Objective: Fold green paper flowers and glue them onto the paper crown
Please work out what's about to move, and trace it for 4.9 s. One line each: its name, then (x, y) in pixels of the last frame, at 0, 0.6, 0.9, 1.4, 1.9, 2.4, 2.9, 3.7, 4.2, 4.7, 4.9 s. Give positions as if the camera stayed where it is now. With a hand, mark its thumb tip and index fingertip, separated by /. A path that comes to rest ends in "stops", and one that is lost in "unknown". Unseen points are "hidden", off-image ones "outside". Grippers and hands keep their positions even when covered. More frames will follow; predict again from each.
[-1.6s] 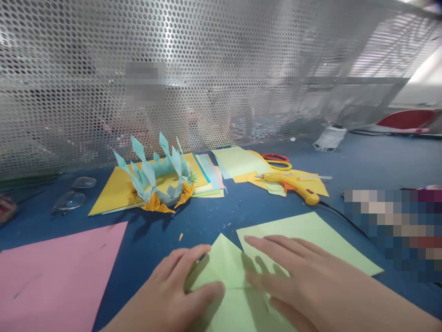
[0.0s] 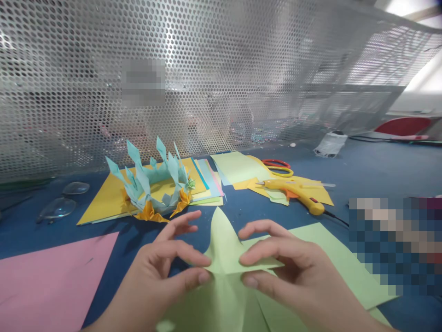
folded green origami paper: (224, 254) (220, 277) (221, 281) (221, 284) (224, 289) (222, 296) (225, 286) (225, 299) (219, 293) (216, 285) (216, 284)
left hand: (208, 268)/(204, 268) (205, 276)/(222, 279) (209, 277)/(224, 284) (213, 276)/(221, 291) (213, 282)/(224, 298) (223, 306)/(226, 293) (214, 284)/(228, 287) (211, 288)/(225, 300) (223, 312)/(229, 291) (214, 291)/(231, 297) (212, 291)/(226, 303)
right hand: (242, 280)/(239, 271) (236, 274)/(225, 274) (235, 277)/(226, 280) (234, 283)/(228, 289) (237, 287)/(229, 294) (237, 290)/(232, 295) (233, 285)/(229, 278) (240, 293)/(234, 297) (231, 286)/(228, 279) (236, 281)/(232, 292) (233, 285)/(228, 291)

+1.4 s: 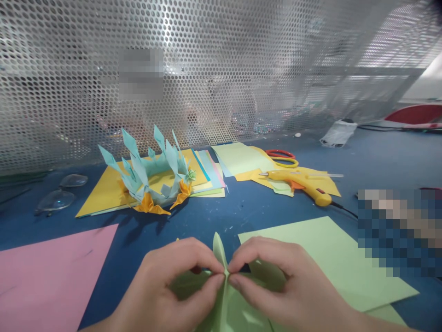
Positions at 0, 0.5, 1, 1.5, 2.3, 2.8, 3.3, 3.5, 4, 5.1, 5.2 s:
folded green origami paper: (223, 277) (226, 282) (224, 289) (226, 279) (227, 292) (221, 285) (218, 277) (218, 277) (216, 282) (221, 262) (220, 266)
left hand: (214, 269)/(223, 284) (214, 275)/(226, 292) (224, 299)/(228, 286) (216, 276)/(230, 280) (212, 281)/(227, 294) (225, 304)/(230, 284) (216, 284)/(233, 290) (213, 283)/(228, 295) (210, 284)/(227, 308) (227, 272)/(220, 294) (225, 277)/(215, 301)
right hand: (237, 276)/(230, 282) (239, 279)/(231, 287) (239, 283)/(234, 288) (236, 278)/(231, 271) (242, 286)/(236, 291) (233, 279)/(230, 271) (238, 274)/(234, 286) (235, 278)/(230, 284) (233, 279)/(227, 290) (228, 265)/(232, 275) (229, 266)/(230, 273)

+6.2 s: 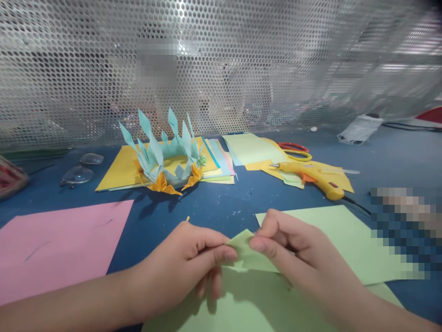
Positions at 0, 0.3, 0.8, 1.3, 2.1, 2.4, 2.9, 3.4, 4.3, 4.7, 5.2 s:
folded green origami paper: (244, 252) (245, 253) (221, 256) (225, 237) (232, 261) (233, 259) (234, 263) (238, 273) (237, 276) (236, 281) (229, 264)
left hand: (237, 251)/(226, 285) (242, 259)/(223, 286) (239, 240)/(230, 271) (241, 237)/(229, 253) (253, 308)/(245, 289) (249, 292)/(246, 290) (242, 288)/(242, 293) (256, 308)/(248, 318) (250, 303)/(242, 324) (242, 304)/(230, 331) (253, 279)/(237, 305)
right hand: (248, 235)/(266, 256) (242, 241)/(266, 261) (248, 257)/(226, 241) (269, 262)/(230, 264) (241, 259)/(251, 268) (244, 252)/(250, 263) (242, 251)/(240, 243) (240, 253)/(244, 273) (238, 257)/(246, 280) (237, 263)/(247, 286) (237, 258)/(251, 280)

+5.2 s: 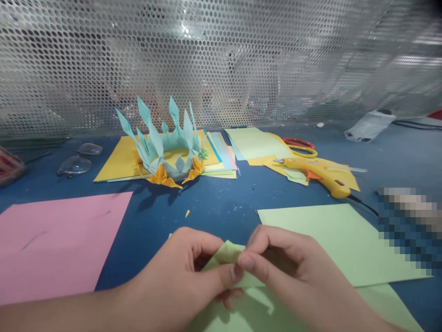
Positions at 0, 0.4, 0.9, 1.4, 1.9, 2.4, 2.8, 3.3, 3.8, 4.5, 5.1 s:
folded green origami paper: (229, 260) (237, 262) (238, 239) (243, 242) (241, 242) (241, 249) (238, 253) (245, 260) (246, 258) (243, 259) (242, 255)
left hand: (254, 276)/(236, 301) (239, 244)/(234, 250) (246, 261)/(238, 258) (251, 262)/(240, 264) (247, 253)/(233, 262) (249, 255)/(251, 258) (248, 248)/(246, 264) (241, 259)/(246, 278) (245, 263)/(243, 281) (245, 258)/(247, 275) (241, 254)/(232, 270)
right hand: (237, 254)/(251, 277) (238, 256)/(241, 249) (249, 244)/(245, 227) (262, 230)/(254, 233) (265, 245)/(255, 225) (270, 256)/(249, 261) (269, 268)/(245, 273) (248, 271)/(248, 236) (243, 259)/(253, 281) (234, 271)/(244, 279) (238, 269)/(257, 279)

